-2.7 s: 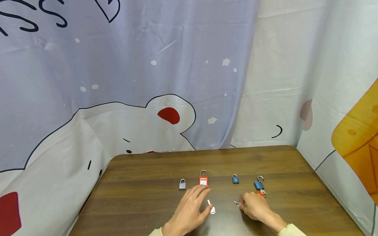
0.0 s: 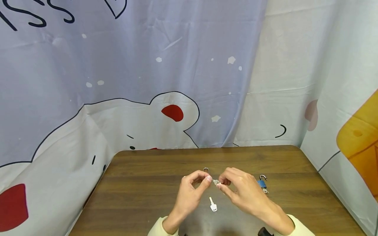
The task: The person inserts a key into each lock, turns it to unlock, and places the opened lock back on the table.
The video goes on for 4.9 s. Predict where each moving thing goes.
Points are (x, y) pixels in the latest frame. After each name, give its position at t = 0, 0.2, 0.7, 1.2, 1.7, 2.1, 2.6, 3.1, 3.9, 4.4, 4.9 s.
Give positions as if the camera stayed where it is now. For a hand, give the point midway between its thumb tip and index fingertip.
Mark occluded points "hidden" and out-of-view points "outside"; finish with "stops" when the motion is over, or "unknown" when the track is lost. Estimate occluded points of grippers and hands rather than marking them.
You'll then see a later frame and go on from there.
small silver keys on a ring: (216, 182) (216, 182) (215, 184) (217, 189) (226, 184) (237, 181) (250, 182) (255, 185) (253, 189) stops
left hand: (209, 177) (209, 177) (210, 177) (213, 178) (216, 172) (223, 167) (232, 160) (236, 164) (236, 173) (235, 176) (234, 178)
right hand: (216, 184) (215, 184) (212, 185) (216, 192) (224, 188) (234, 187) (248, 187) (253, 190) (252, 194) stops

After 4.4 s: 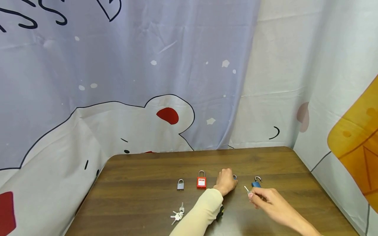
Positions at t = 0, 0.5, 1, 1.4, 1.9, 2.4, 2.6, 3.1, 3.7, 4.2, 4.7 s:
small blue padlock: (234, 177) (235, 178) (237, 174) (234, 168) (224, 161) (217, 162) (214, 163) (211, 168) (207, 173) (209, 174) (210, 174)
small silver keys on a ring: (248, 191) (248, 191) (248, 189) (246, 185) (241, 185) (235, 184) (231, 186) (223, 187) (214, 187) stops
left hand: (230, 178) (229, 180) (234, 175) (232, 168) (223, 161) (216, 163) (213, 164) (208, 166) (200, 168) (201, 171) (200, 173)
right hand: (248, 197) (247, 196) (248, 194) (246, 191) (241, 191) (235, 190) (231, 192) (222, 194) (214, 193) (211, 191) (211, 191)

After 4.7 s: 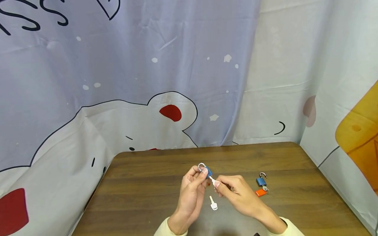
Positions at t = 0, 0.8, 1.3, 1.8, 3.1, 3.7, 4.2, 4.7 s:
small blue padlock: (207, 171) (208, 172) (210, 174) (211, 175) (212, 177) (216, 184) (215, 192) (217, 192)
small silver keys on a ring: (214, 182) (214, 183) (215, 183) (216, 184) (218, 189) hidden hidden hidden
left hand: (203, 169) (204, 171) (208, 173) (210, 174) (211, 177) (216, 183) (217, 190) (217, 192)
right hand: (213, 187) (214, 188) (214, 186) (215, 187) (221, 178) (219, 180) (217, 189) (220, 189)

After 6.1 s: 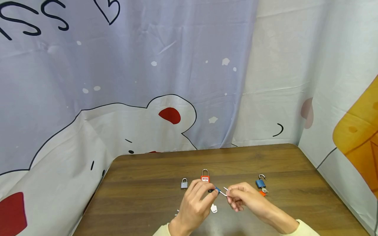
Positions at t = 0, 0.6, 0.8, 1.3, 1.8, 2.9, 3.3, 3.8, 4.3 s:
small blue padlock: (217, 191) (216, 187) (217, 182) (225, 176) (232, 175) (234, 179) stops
small silver keys on a ring: hidden hidden hidden (226, 191) (234, 186) (237, 193) (236, 191) stops
left hand: (214, 191) (216, 186) (218, 181) (226, 175) (232, 175) (233, 180) (233, 179) (231, 178) (231, 175)
right hand: (226, 196) (227, 182) (230, 181) (237, 186) (236, 192) (236, 202) (236, 202) stops

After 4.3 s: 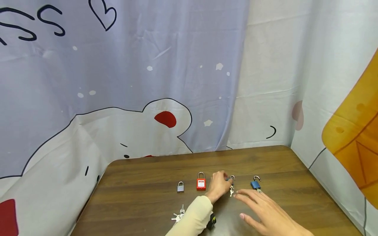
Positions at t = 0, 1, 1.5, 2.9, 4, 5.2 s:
left hand: (226, 177) (216, 166) (208, 168) (192, 180) (190, 187) (190, 189)
right hand: (234, 203) (231, 197) (227, 191) (209, 190) (208, 208) (210, 211)

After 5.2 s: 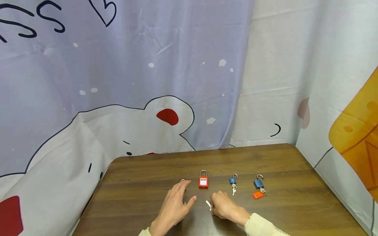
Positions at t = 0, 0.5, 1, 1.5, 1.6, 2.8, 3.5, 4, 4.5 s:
single large silver key: (209, 205) (210, 206) (209, 207) (208, 206) (209, 206) (215, 188) (215, 190) stops
left hand: (192, 188) (193, 189) (193, 189) (192, 187) (192, 187) (203, 183) (208, 188) (208, 190) (206, 188)
right hand: (212, 209) (213, 210) (211, 208) (210, 208) (210, 206) (216, 191) (217, 193) (217, 194) (214, 188)

